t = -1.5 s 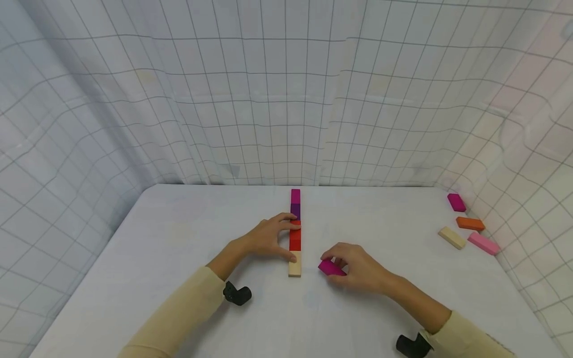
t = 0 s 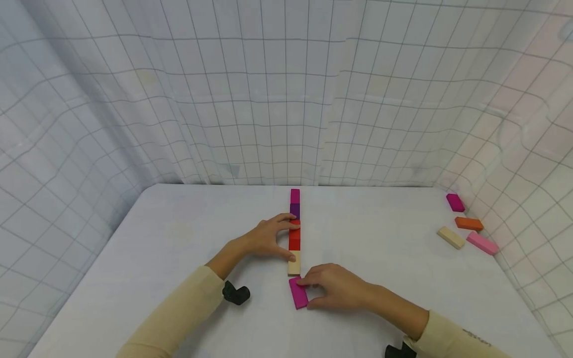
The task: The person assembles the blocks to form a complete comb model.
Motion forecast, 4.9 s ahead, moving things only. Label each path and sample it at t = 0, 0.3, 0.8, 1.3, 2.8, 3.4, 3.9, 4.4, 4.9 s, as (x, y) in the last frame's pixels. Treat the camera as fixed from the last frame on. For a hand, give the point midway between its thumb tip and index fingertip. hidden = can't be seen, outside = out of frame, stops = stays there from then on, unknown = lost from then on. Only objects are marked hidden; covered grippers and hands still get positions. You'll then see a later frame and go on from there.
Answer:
left hand: (289, 242) (289, 242) (289, 242) (288, 242) (288, 209) stops
right hand: (292, 296) (289, 296) (287, 294) (287, 294) (344, 234) (404, 222) (426, 226) (435, 235) (433, 237)

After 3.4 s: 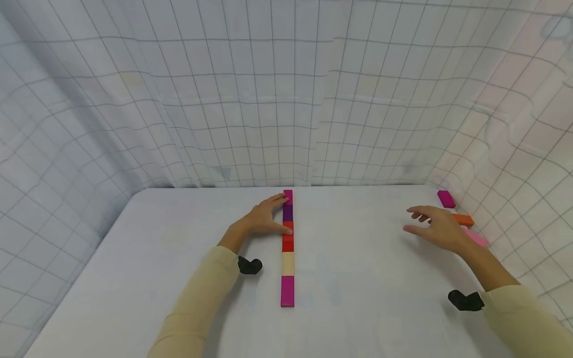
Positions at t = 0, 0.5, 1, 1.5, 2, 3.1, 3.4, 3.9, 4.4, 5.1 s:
beige wooden block: hidden hidden (441, 234) (439, 233) (425, 226) (366, 205) (351, 203) (330, 198) (310, 196) (301, 196)
right hand: (396, 220) (418, 224) (427, 232) (425, 234) (411, 226) (356, 204) (340, 203) (320, 197) (301, 194) (292, 194)

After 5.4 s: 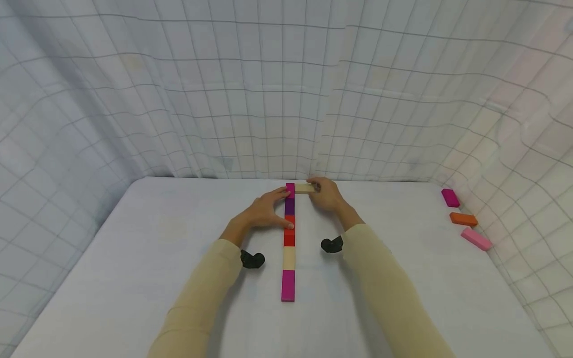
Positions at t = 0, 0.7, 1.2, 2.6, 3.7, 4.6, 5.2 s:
light pink block: (476, 239) (476, 239) (476, 239) (476, 239) hidden (466, 233) (456, 237)
right hand: (300, 187) (300, 187) (300, 186) (343, 187) (429, 213) (443, 229) (440, 237)

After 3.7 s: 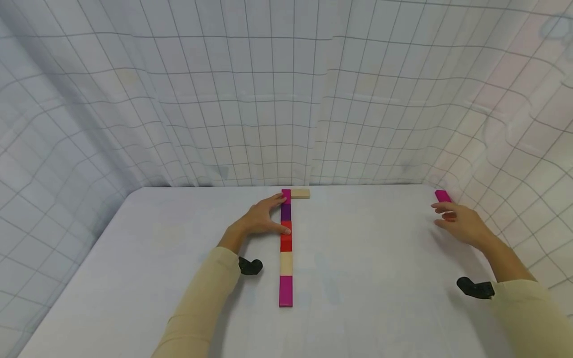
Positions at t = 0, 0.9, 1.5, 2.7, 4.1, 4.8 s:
light pink block: hidden (460, 233) (450, 237) (417, 221) (368, 211) (349, 210)
right hand: (422, 214) (437, 229) (435, 238) (402, 221) (353, 213) (336, 211)

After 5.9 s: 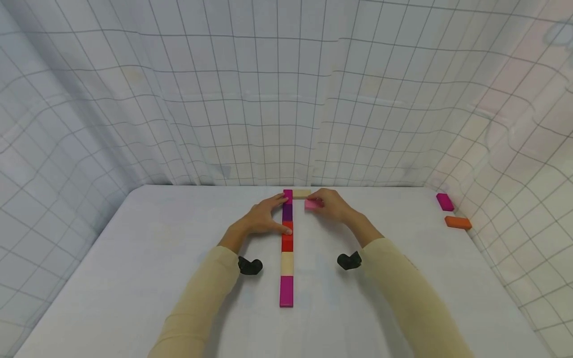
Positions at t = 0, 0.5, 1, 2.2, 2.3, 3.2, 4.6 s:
light pink block: (313, 206) (306, 206) stops
right hand: (301, 204) (294, 204) (292, 204) (296, 205) (296, 206) (315, 201) (372, 198)

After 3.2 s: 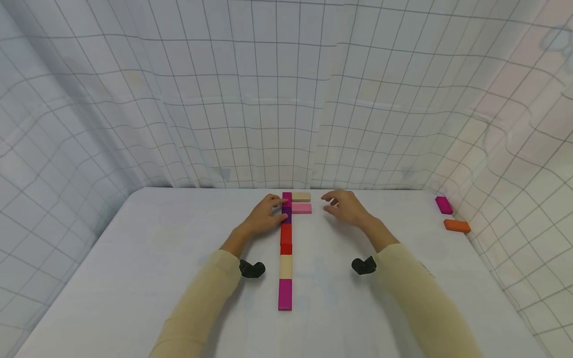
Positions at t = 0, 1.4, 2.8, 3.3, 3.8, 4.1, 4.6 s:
orange block: (457, 226) (457, 226) (457, 226) (447, 225) (438, 225) (431, 224) (419, 220)
right hand: (314, 203) (371, 202) (428, 220) (424, 219) (422, 226) (419, 225) (407, 221)

